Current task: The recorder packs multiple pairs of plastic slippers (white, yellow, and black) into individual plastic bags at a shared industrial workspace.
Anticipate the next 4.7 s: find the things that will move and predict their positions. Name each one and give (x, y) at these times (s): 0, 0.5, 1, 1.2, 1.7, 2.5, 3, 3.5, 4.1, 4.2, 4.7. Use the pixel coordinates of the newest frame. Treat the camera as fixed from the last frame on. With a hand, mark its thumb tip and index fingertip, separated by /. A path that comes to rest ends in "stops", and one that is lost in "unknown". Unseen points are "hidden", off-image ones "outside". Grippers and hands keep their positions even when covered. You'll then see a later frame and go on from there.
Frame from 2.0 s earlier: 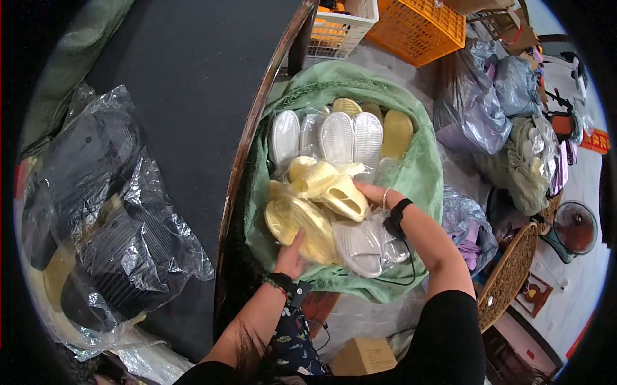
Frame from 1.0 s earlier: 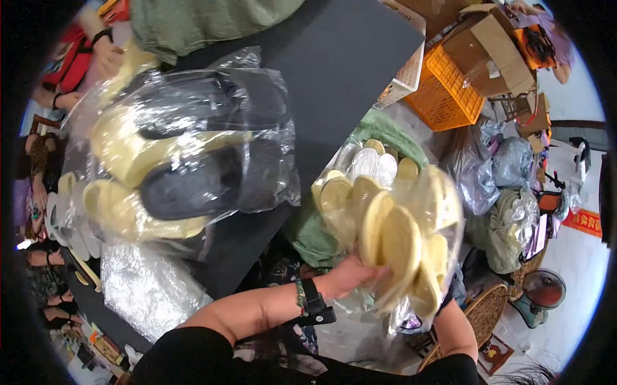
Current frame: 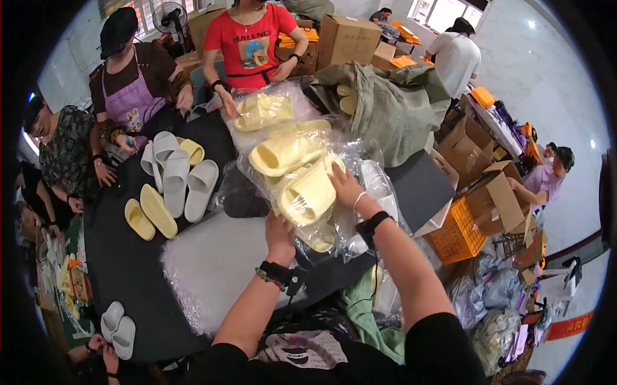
pair of yellow slippers: (301, 171) (312, 174) (312, 174) (318, 172) (321, 172) (169, 295) (169, 295) (184, 294) (174, 296) stops
pair of yellow slippers: hidden hidden hidden hidden hidden (277, 268) (283, 255) (308, 165) (347, 168) (354, 173) (354, 173)
bagged pair of white slippers: (378, 197) (356, 233) stops
clear plastic bag: (301, 173) (313, 176) (313, 176) (316, 176) (318, 176) (164, 295) (164, 295) (180, 296) (169, 296) stops
clear plastic bag: hidden hidden hidden hidden hidden (277, 268) (281, 260) (311, 167) (350, 174) (357, 176) (357, 176)
left hand: (279, 214)/(279, 208) (284, 204)/(251, 194) (276, 179)/(253, 180) (274, 177)/(265, 181) (284, 184)/(282, 178) (226, 344)/(223, 338) (161, 294)/(139, 291) (163, 301)/(155, 299) (167, 306)/(169, 311) (164, 306)/(167, 309) (154, 319)/(160, 316)
right hand: (331, 191)/(327, 170) (353, 177)/(358, 158) (365, 243)/(365, 199) (360, 226)/(366, 178) (347, 210)/(357, 170) (258, 244)/(240, 235) (304, 266)/(277, 236) (327, 174)/(339, 143) (338, 174)/(343, 160) (271, 232)/(271, 226) (227, 236)/(230, 240)

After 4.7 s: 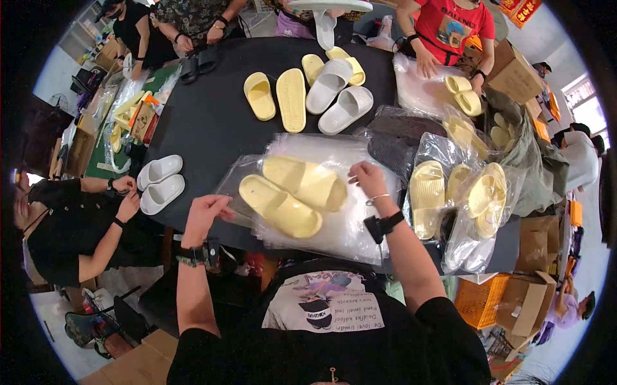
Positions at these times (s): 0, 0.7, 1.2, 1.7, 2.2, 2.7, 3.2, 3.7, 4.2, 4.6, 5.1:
pair of yellow slippers: (292, 194) (330, 201) (338, 199) (347, 207) (349, 201) (346, 197) (352, 189) (357, 199) (336, 184) (247, 179) (321, 164)
clear plastic bag: (284, 194) (323, 201) (329, 201) (335, 210) (332, 205) (330, 204) (334, 200) (335, 208) (327, 201) (323, 200) (335, 200)
left hand: (225, 199)/(231, 199) (265, 174)/(267, 176) (278, 169)/(278, 171) (283, 170)/(284, 172) (279, 170)/(280, 171) (279, 170)/(282, 170) (278, 197)/(283, 184) (311, 216)/(326, 195) (326, 195)/(331, 191) (229, 191)/(232, 184) (279, 188)/(278, 182)
right hand: (354, 167)/(351, 171) (373, 217)/(384, 204) (377, 235)/(383, 227) (382, 239)/(388, 235) (377, 174)/(378, 178) (379, 183)/(387, 174) (371, 235)/(380, 186) (368, 242)/(376, 195) (372, 239)/(379, 190) (370, 239)/(378, 191) (363, 250)/(375, 202)

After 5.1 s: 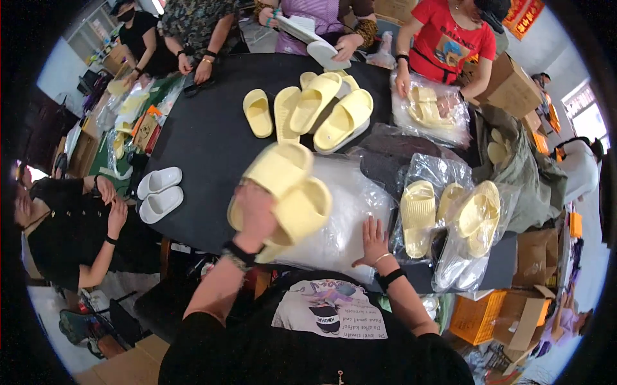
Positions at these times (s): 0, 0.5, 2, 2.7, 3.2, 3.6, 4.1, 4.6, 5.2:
pair of yellow slippers: (284, 195) (278, 215) (167, 194) stops
pair of yellow slippers: (479, 218) (479, 218) (476, 213) (472, 196) (324, 212) (320, 213) (309, 183) (317, 214) (322, 220)
clear plastic bag: (479, 220) (479, 220) (476, 217) (476, 200) (323, 212) (319, 212) (313, 195) (319, 214) (320, 217)
left hand: (271, 206)/(270, 200) (313, 223)/(313, 215) (297, 237)/(303, 220) (324, 226)/(329, 208) (270, 199)/(285, 204) (279, 207)/(282, 207) (255, 202)/(247, 179) (263, 211)/(262, 206) (262, 189)/(259, 194)
right hand: (355, 268)/(367, 220) (354, 265)/(368, 221) (491, 216)/(522, 225) (499, 214)/(504, 206) (349, 238)/(354, 231) (372, 186)/(387, 174) (374, 232)/(376, 229) (368, 237)/(381, 223) (360, 266)/(372, 242)

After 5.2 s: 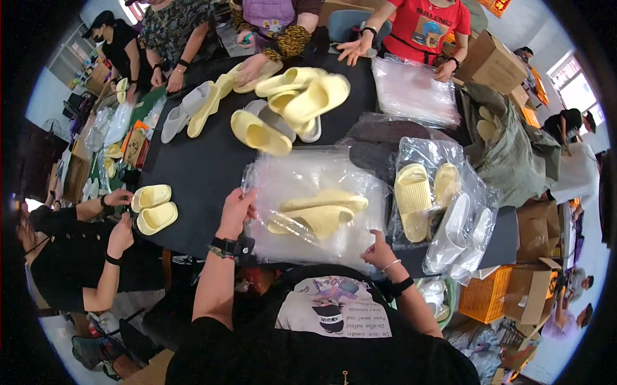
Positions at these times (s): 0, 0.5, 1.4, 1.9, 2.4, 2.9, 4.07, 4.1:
pair of yellow slippers: (318, 215) (316, 215) (323, 214) (316, 206) (228, 190) (241, 163) (322, 196) (320, 195)
left hand: (254, 190)/(252, 195) (256, 171)/(259, 175) (280, 228)/(291, 200) (291, 221)/(293, 199) (200, 208)/(203, 188) (224, 199)/(211, 183) (285, 209)/(292, 207) (283, 208)/(288, 204)
right hand: (361, 257)/(371, 232) (366, 179)/(366, 184) (356, 248)/(371, 197) (359, 250)/(369, 201) unknown

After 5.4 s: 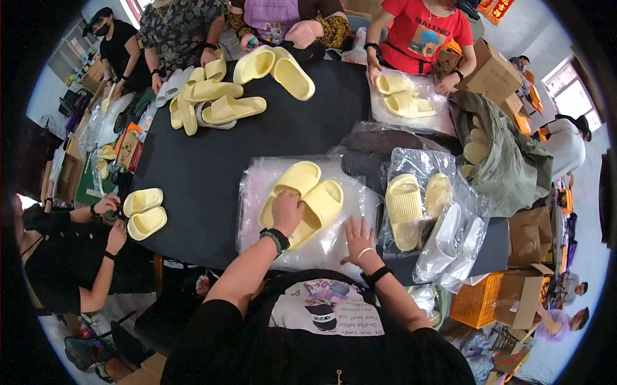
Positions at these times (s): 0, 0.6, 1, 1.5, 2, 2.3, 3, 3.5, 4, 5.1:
pair of yellow slippers: (302, 205) (290, 234) (262, 223) (311, 209) (281, 198) (201, 157) (186, 167) stops
bagged pair of white slippers: (450, 246) (450, 246) (450, 246) (450, 246) (450, 246) (450, 246) (450, 246) (457, 249) (453, 246) (322, 202)
left hand: (304, 205)/(298, 203) (286, 239)/(284, 237) (259, 225)/(255, 226) (310, 211)/(307, 211) (277, 198)/(276, 200) (191, 160)/(191, 162) (292, 252)/(289, 228) (291, 251)/(290, 224) (296, 251)/(292, 231) (301, 246)/(298, 226)
right hand: (341, 266)/(348, 223) (340, 250)/(344, 204) (341, 250)/(346, 205) (340, 262)/(350, 222) (342, 259)/(352, 219) (343, 259)/(352, 218) (342, 253)/(344, 224) (444, 259)/(473, 229) (433, 267)/(447, 251) (370, 243)/(366, 238)

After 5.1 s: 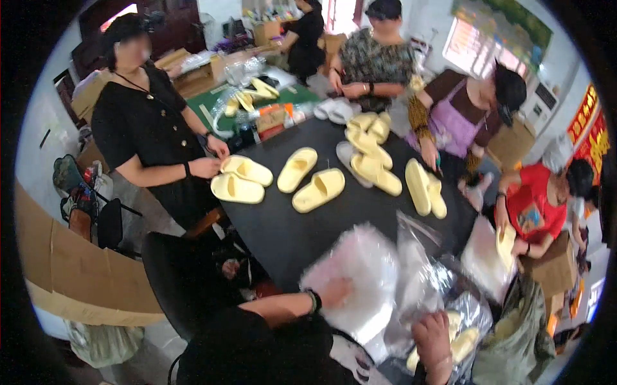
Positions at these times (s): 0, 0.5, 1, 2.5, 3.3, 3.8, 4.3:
bagged pair of white slippers: (416, 289) (372, 287) (370, 294) stops
left hand: (343, 305)/(354, 290) (312, 242)/(313, 242) (335, 276)/(325, 267) (358, 246)/(357, 248) (340, 252)/(345, 255) (338, 278)/(343, 272) (340, 288)/(363, 274)
right hand: (415, 336)/(416, 330) (377, 326)/(377, 311) (372, 335)/(388, 329) (382, 337)/(400, 318) (382, 336)/(410, 300) (380, 334)/(406, 302) (378, 334)/(406, 305)

